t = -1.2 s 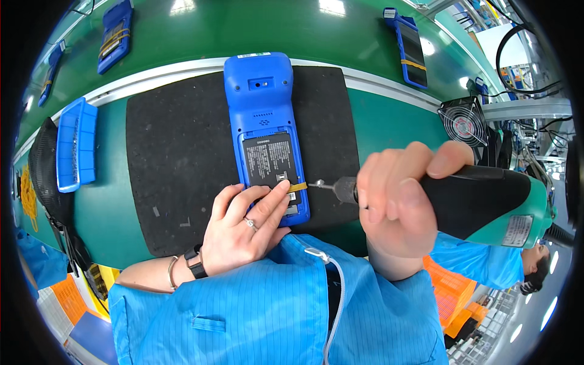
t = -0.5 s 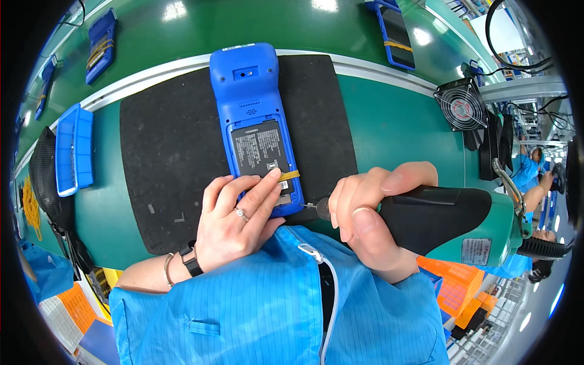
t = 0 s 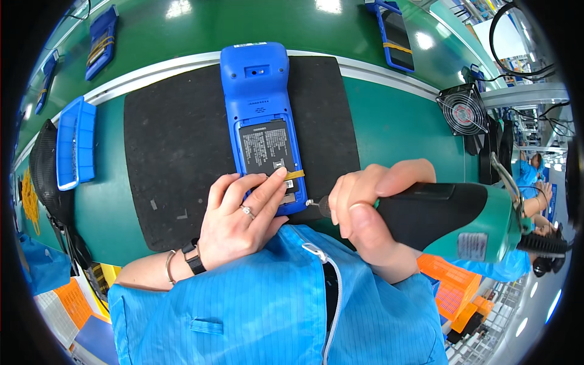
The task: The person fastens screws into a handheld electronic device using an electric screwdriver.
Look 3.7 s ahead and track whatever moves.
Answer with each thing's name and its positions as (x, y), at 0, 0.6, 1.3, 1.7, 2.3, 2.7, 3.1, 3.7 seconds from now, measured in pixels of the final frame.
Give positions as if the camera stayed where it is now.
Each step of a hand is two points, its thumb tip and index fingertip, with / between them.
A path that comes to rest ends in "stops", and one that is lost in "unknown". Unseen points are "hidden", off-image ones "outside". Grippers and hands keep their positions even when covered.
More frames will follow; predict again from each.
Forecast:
green and black electric screwdriver: (433, 217) (431, 231) (454, 204) (374, 117) (325, 173) (353, 136) (362, 240) (347, 251)
right hand: (343, 216)/(373, 187) (342, 214)/(376, 194) (359, 216)/(413, 133) (256, 145)/(263, 73) (220, 175)/(215, 123) (246, 146)/(253, 115) (259, 238)/(298, 172) (248, 236)/(241, 223)

